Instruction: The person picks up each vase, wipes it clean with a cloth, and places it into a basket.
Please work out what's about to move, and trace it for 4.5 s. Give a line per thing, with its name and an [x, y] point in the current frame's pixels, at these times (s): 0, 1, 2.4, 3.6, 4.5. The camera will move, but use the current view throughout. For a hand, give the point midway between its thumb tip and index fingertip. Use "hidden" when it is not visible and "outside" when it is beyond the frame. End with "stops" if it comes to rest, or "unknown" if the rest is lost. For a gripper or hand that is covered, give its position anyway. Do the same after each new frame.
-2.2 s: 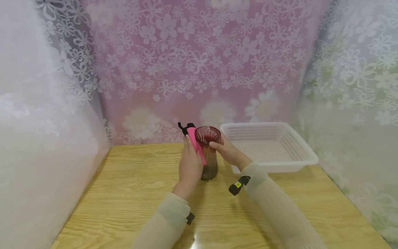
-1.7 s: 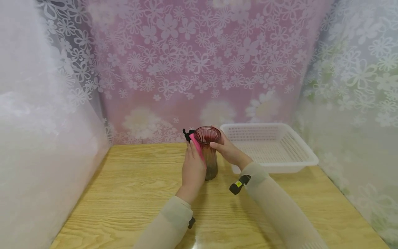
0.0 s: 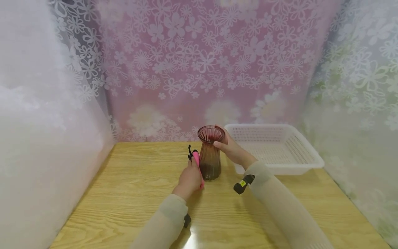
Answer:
pink cloth with black trim: [198, 165] [194, 169] [190, 144] [197, 136] [200, 144]
left hand: [200, 166] [194, 164] [188, 140] [200, 136] [203, 148]

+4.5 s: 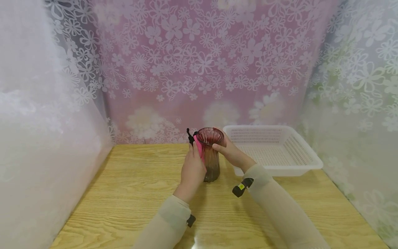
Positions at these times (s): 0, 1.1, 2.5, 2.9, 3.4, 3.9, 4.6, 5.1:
pink cloth with black trim: [198, 146] [195, 159] [194, 169] [191, 168] [188, 160] [186, 152] [190, 137] [195, 137]
left hand: [202, 150] [199, 165] [196, 161] [191, 161] [188, 153] [185, 145] [189, 134] [197, 137]

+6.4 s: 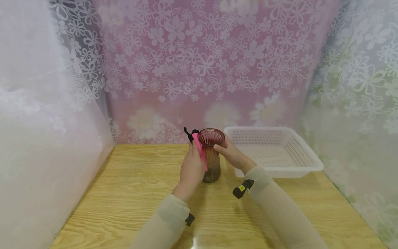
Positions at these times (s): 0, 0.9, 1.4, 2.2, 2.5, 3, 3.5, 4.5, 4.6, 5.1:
pink cloth with black trim: [198, 146] [198, 151] [197, 155] [196, 162] [196, 167] [195, 169] [193, 168] [191, 165] stops
left hand: [201, 148] [201, 158] [200, 165] [199, 168] [198, 165] [196, 164] [193, 162] stops

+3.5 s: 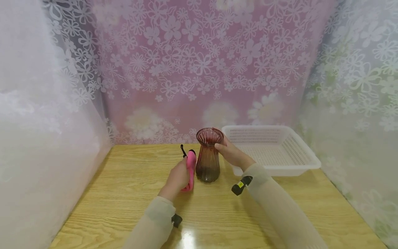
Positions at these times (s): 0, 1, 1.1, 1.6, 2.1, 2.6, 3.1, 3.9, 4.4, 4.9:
pink cloth with black trim: [191, 167] [189, 164] [189, 164] [189, 164] [189, 164] [189, 163] [190, 159] [188, 141] [193, 135] [195, 137]
left hand: [191, 162] [189, 160] [189, 160] [189, 160] [189, 159] [189, 158] [190, 155] [187, 140] [195, 135] [199, 140]

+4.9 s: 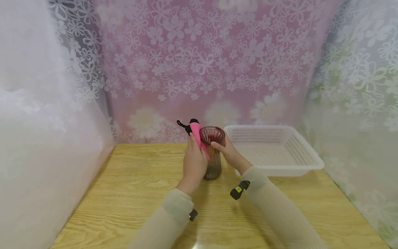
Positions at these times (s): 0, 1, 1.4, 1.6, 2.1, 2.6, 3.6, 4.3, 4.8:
pink cloth with black trim: [197, 136] [200, 144] [199, 149] [198, 151] [197, 156] [197, 162] [191, 154] [190, 139] [194, 133]
left hand: [201, 139] [203, 151] [202, 156] [201, 159] [200, 163] [198, 163] [190, 151] [189, 138] [195, 134]

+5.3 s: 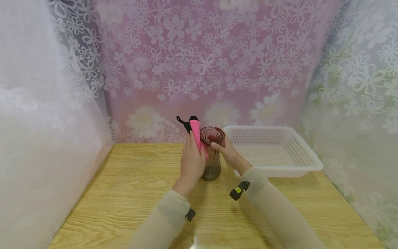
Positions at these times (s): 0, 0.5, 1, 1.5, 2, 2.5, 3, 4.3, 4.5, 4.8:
pink cloth with black trim: [197, 135] [197, 138] [200, 142] [199, 146] [197, 154] [196, 157] [196, 158] [191, 160] [190, 157] [190, 151]
left hand: [201, 138] [201, 143] [203, 149] [202, 154] [200, 161] [199, 165] [199, 166] [191, 158] [190, 155] [189, 149]

